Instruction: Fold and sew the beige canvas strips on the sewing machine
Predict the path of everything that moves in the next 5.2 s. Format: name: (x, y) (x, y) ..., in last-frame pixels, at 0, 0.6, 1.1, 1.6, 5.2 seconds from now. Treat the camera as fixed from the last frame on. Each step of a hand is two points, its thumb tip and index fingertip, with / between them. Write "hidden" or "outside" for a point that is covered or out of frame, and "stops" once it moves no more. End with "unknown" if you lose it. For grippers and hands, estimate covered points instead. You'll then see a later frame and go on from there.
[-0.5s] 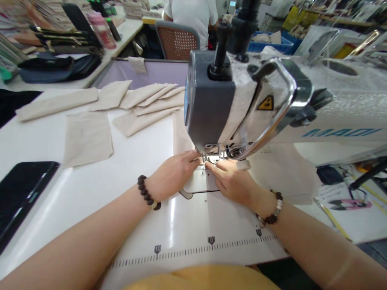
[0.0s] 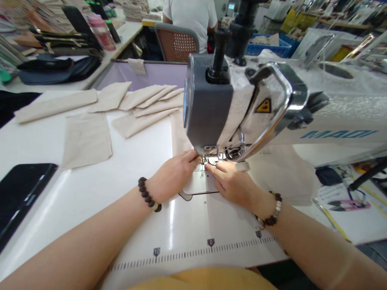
beige canvas piece: (183, 139) (160, 177) (162, 178) (164, 158) (153, 129)
beige canvas piece: (281, 172) (281, 172) (281, 172) (281, 172) (205, 229)
left hand: (199, 166)/(200, 167) (205, 194)/(197, 188) (199, 188)/(197, 194) (196, 170)/(204, 170) (145, 247)/(162, 238)
right hand: (216, 177)/(206, 168) (216, 177)/(205, 174) (217, 185)/(212, 189) (218, 176)/(206, 168) (263, 260)/(253, 218)

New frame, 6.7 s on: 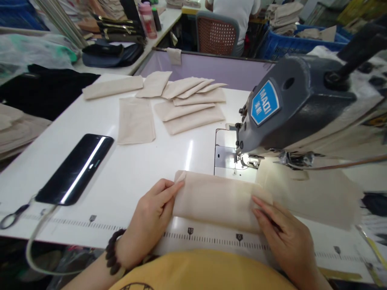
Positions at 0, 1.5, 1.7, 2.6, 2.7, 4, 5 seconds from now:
beige canvas piece: (218, 201) (211, 197) (211, 197) (211, 198) (212, 198) (210, 196) (224, 156)
left hand: (174, 193)/(187, 185) (177, 188)/(182, 183) (178, 188)/(181, 182) (185, 190)/(181, 184) (185, 188)/(181, 184) (199, 206)/(195, 177) (231, 172)/(232, 164)
right hand: (260, 212)/(251, 199) (253, 203)/(245, 195) (253, 203)/(244, 194) (250, 203)/(249, 195) (251, 202)/(249, 195) (224, 213)/(220, 192) (247, 184)/(237, 180)

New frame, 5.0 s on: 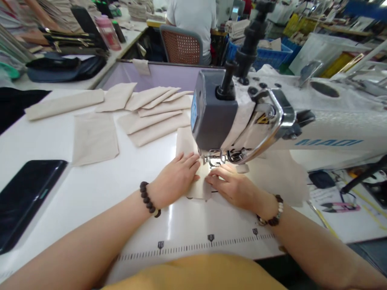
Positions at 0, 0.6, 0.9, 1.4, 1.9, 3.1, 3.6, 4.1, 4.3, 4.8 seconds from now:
beige canvas piece: (192, 161) (192, 158) (193, 158) (193, 157) (189, 148) (168, 189) (166, 184) (167, 165) (167, 159) (167, 155)
left hand: (200, 176)/(202, 167) (200, 169)/(200, 163) (200, 169)/(201, 163) (203, 191)/(202, 193) (201, 174)/(204, 175) (203, 201)/(199, 196) (201, 191)/(200, 201) (198, 177)/(205, 178) (198, 172)/(205, 172) (198, 167)/(204, 164)
right hand: (213, 184)/(207, 182) (213, 178)/(209, 176) (212, 177)/(208, 176) (211, 190)/(211, 189) (210, 178)/(206, 170) (214, 183)/(209, 179) (212, 197)/(211, 194) (210, 180)/(208, 175) (211, 177)/(207, 169) (210, 178)/(208, 171)

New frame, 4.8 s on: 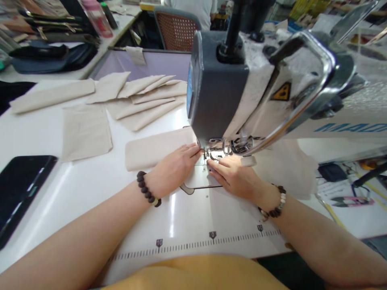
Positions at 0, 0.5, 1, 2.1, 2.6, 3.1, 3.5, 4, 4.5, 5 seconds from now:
beige canvas piece: (163, 148) (135, 147) (188, 188) (192, 151) (189, 152) (187, 136) (185, 131) (185, 130) (167, 179) (166, 165)
left hand: (198, 161)/(205, 157) (144, 136)/(155, 114) (195, 189)/(198, 176) (201, 167)/(201, 156) (202, 177)/(203, 178) (199, 165)/(200, 168) (197, 159)/(202, 161) (200, 161)/(202, 160) (203, 194)/(203, 197) unknown
right hand: (211, 172)/(209, 165) (212, 171)/(210, 166) (213, 171)/(210, 167) (210, 174)/(208, 170) (209, 181)/(208, 176) (208, 174)/(205, 163) (207, 173)/(206, 164) (210, 172)/(207, 166) (215, 192)/(214, 189) (212, 179)/(210, 174)

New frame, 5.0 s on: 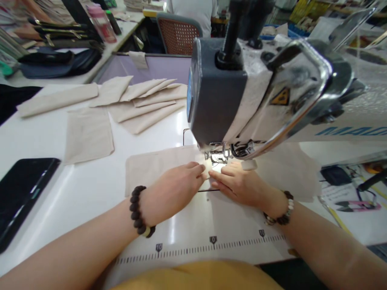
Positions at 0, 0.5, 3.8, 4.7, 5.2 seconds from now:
beige canvas piece: (166, 169) (166, 151) (159, 124) stops
beige canvas piece: (283, 170) (283, 170) (293, 176) (203, 253) (196, 224)
right hand: (212, 183)/(211, 177) (212, 175)/(209, 168) (314, 170)/(304, 178) (259, 273)/(230, 245) (237, 233)/(241, 203)

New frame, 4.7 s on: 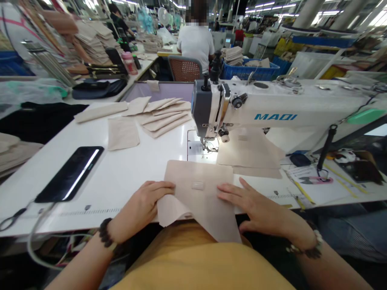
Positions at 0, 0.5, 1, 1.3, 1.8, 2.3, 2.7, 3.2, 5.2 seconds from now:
beige canvas piece: (199, 196) (195, 177) (192, 176) (187, 177) (183, 178) (177, 179) stops
left hand: (164, 198)/(176, 194) (164, 182)/(161, 167) (166, 182)/(171, 178) (158, 180)/(163, 176) (153, 178)/(158, 176) (147, 179)/(153, 176) (148, 178)/(154, 175) (147, 176)/(152, 173) unknown
right hand: (238, 217)/(218, 197) (221, 184)/(224, 169) (221, 184)/(213, 180) (217, 179)/(209, 177) (210, 175)/(208, 173) (204, 174)/(201, 174) (204, 176)/(202, 178) (204, 175)/(203, 178) (207, 174)/(202, 170)

